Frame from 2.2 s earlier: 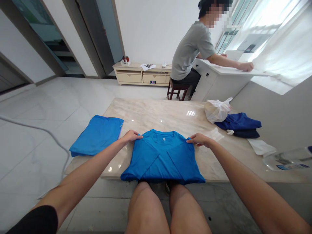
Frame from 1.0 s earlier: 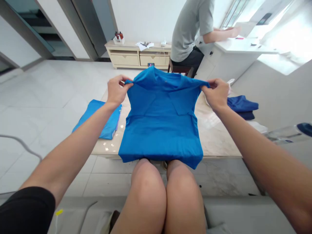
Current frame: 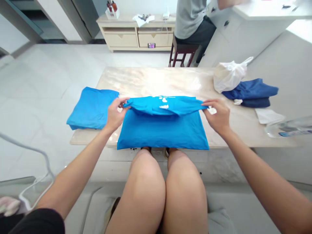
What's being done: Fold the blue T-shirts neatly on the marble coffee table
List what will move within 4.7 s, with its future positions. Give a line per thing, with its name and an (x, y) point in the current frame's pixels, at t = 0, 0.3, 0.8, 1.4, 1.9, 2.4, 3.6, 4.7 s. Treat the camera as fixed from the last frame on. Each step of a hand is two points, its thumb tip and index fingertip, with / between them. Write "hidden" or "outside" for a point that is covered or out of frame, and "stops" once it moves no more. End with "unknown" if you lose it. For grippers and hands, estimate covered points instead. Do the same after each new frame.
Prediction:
bright blue T-shirt with white calligraphy: (163, 122) (162, 127) (162, 124) (161, 113) stops
left hand: (131, 104)/(128, 98) (126, 130)/(127, 130) (141, 127)/(138, 116) (142, 136)/(148, 136) (135, 226)/(124, 207) outside/(104, 230) (138, 179)/(147, 178) (123, 199)/(135, 183)
right hand: (202, 106)/(200, 105) (203, 135)/(199, 135) (181, 130)/(183, 120) (179, 137)/(176, 134) outside/(199, 207) outside/(214, 232) (196, 183)/(186, 167) (201, 203)/(194, 173)

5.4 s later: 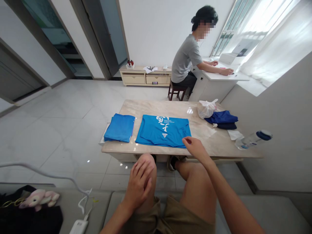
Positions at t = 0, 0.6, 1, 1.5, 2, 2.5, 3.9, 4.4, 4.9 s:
bright blue T-shirt with white calligraphy: (164, 131) (165, 134) (163, 131) (162, 132) (162, 131) (159, 131) (162, 135) (162, 138) (161, 138)
left hand: (147, 177)/(154, 166) (145, 170)/(154, 158) (176, 139)/(177, 137) (180, 143)/(178, 138) (190, 141)/(183, 135) (180, 134)/(180, 134) (166, 140)/(169, 139) (159, 142)/(158, 141) (152, 138)/(152, 138)
right hand: (183, 140)/(181, 141) (187, 136)/(194, 136) (187, 137)/(188, 138) (183, 137)/(186, 138) (181, 132)/(185, 136) (185, 128)/(182, 133) (177, 119)/(177, 123) (170, 120)/(169, 122) (166, 119)/(166, 119)

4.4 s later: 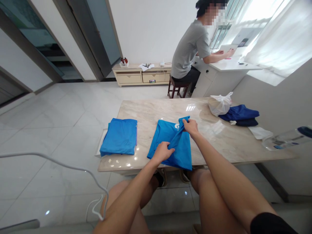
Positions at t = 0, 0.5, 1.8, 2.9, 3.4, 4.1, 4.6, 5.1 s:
bright blue T-shirt with white calligraphy: (173, 143) (171, 142) (169, 142) (179, 120) (178, 132) (175, 141) (175, 142) (202, 138)
left hand: (174, 150)/(171, 148) (163, 145)/(161, 144) (158, 139)/(155, 139) (162, 118)/(159, 119) (161, 119)/(159, 123) (162, 133)/(161, 133) (163, 135)/(161, 135) (174, 133)/(171, 132)
right hand: (183, 120)/(182, 123) (177, 120)/(176, 120) (180, 141)/(185, 143) (197, 112)/(197, 116) (193, 112)/(194, 114) (182, 133)/(186, 134) (179, 134)/(182, 136) (216, 135)/(220, 139)

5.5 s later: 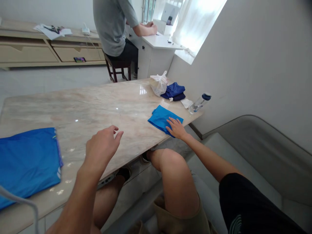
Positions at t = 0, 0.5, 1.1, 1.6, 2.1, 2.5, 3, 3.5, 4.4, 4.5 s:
bright blue T-shirt with white calligraphy: (165, 120) (175, 117) stops
blue Yantai Marathon T-shirt: (27, 166) (27, 166) (27, 166) (27, 166) (11, 172) (8, 171) (3, 169) (113, 128) (112, 136) (110, 133)
left hand: (119, 131)/(117, 131) (129, 130)/(127, 130) (96, 143)/(95, 144) (85, 151)/(81, 152) (41, 164)/(23, 158) (28, 166)/(24, 164) (7, 160)/(12, 162) (83, 119)/(88, 130) (99, 129)/(94, 125) (89, 129)/(86, 125)
right hand: (167, 125)/(167, 120) (169, 118)/(176, 117) (101, 121)/(114, 122) (105, 146)/(114, 139) (104, 148)/(104, 142) (105, 149)/(105, 143) (108, 150)/(107, 141) (128, 125)/(118, 119) (109, 131)/(102, 132) (105, 124)/(102, 121)

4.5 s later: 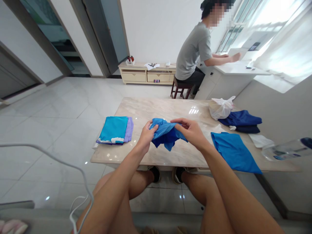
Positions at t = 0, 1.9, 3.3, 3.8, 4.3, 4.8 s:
blue Yantai Marathon T-shirt: (167, 133) (181, 140) outside (183, 228) outside hidden
left hand: (160, 124)/(158, 121) (158, 123)/(153, 130) outside (90, 189)/(77, 209) outside outside
right hand: (173, 124)/(170, 122) (219, 107)/(213, 112) outside/(283, 224) (267, 228)/(252, 199) outside/(290, 224) unknown

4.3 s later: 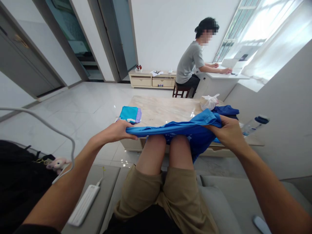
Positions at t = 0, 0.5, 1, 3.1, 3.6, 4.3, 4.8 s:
blue Yantai Marathon T-shirt: (180, 131) (178, 136) (154, 136) (171, 126) (172, 125) (169, 114) (169, 128)
left hand: (139, 135)/(131, 131) (175, 146)/(173, 121) (137, 128)/(143, 125) (135, 120)/(131, 123) (133, 114)/(130, 114) (147, 93)/(145, 88) (160, 124)/(157, 119)
right hand: (202, 123)/(204, 123) (178, 133)/(178, 139) (192, 144)/(187, 139) (209, 112)/(210, 121) (215, 114)/(213, 113) (192, 91)/(195, 88) (176, 125)/(181, 121)

